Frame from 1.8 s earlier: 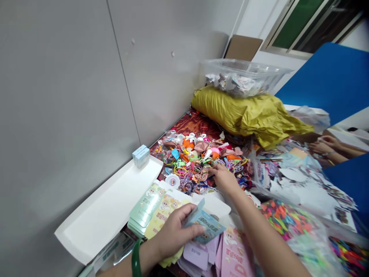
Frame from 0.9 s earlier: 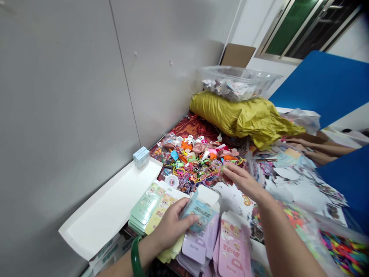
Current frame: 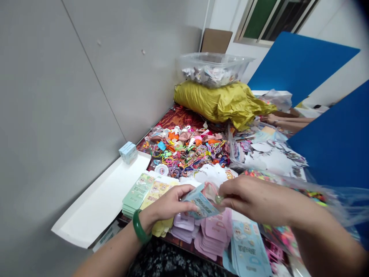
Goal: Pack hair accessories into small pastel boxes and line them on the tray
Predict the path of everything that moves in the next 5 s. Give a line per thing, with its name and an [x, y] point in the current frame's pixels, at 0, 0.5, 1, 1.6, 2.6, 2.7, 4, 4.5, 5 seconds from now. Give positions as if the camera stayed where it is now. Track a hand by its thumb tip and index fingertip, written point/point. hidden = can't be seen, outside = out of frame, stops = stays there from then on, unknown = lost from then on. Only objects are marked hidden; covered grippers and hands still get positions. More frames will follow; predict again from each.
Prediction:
light blue small box: [202, 202] [201, 194] [204, 197] [201, 199] [200, 202] [201, 202] [127, 152] stops
pink hair tie: [212, 194] [204, 192] hidden hidden hidden hidden hidden hidden hidden
left hand: [199, 210]/[203, 199] [200, 205]/[202, 193] [204, 207]/[209, 196] [199, 208]/[202, 192] [200, 204]/[203, 202] [198, 203]/[202, 202] [131, 159]/[133, 157] [136, 149]/[130, 142] [166, 152]/[163, 147]
right hand: [222, 199]/[230, 211] [218, 201]/[209, 199] [214, 211]/[203, 205] [212, 198]/[210, 199] [210, 206]/[206, 203] [211, 207]/[206, 205] unknown

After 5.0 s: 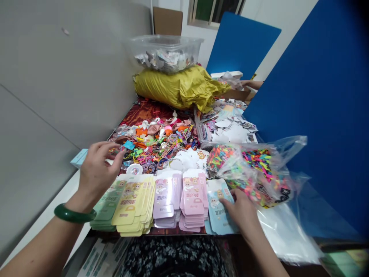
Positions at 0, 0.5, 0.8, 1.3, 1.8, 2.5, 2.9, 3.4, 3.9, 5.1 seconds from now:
light blue small box: [221, 209] [238, 208] [185, 197] [174, 193] [173, 203] [167, 203] [166, 201] [171, 192] [174, 185] [172, 197]
left hand: [125, 152]/[121, 147] [155, 168]/[155, 171] [182, 220]/[198, 193] [186, 192]/[187, 180] [177, 178]/[170, 174] [182, 203]/[184, 194] [184, 205]/[185, 196] [184, 202]/[186, 192] [186, 194]/[187, 187] [184, 201]/[187, 193]
right hand: [225, 196]/[229, 195] [236, 188]/[243, 197] [205, 179]/[205, 184] [189, 184]/[188, 171] [185, 180]/[184, 172] [182, 189]/[178, 185] [183, 187]/[178, 186] [186, 184]/[179, 183] [184, 185]/[175, 174] [185, 191]/[178, 178]

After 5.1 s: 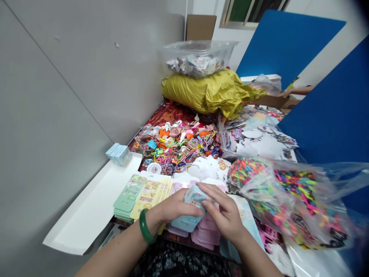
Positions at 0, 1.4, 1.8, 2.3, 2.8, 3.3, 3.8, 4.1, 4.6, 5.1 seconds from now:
light blue small box: [191, 208] [178, 179] [195, 180] [189, 200] [184, 193] [169, 182] [171, 181] [175, 182] [178, 183] [192, 187]
pale pink card: hidden [235, 129] [218, 148] [203, 183] hidden hidden hidden hidden hidden hidden
round printed card: hidden hidden hidden hidden hidden [195, 167] [205, 165] [215, 169] [225, 154] hidden
left hand: [203, 214]/[205, 204] [174, 180]/[174, 170] [193, 183]/[192, 172] [188, 199]/[189, 189] [180, 194]/[181, 184] [165, 183]/[166, 173] [166, 182]/[168, 174] [171, 181]/[173, 174] [176, 182]/[177, 175] [193, 193]/[194, 181]
right hand: [204, 203]/[199, 187] [240, 119]/[240, 120] [239, 148]/[240, 142] [218, 178]/[215, 178] [220, 169]/[215, 169] [197, 174]/[192, 168] [211, 162]/[208, 163] [219, 163]/[222, 167] [229, 154]/[229, 157] [202, 175]/[200, 180]

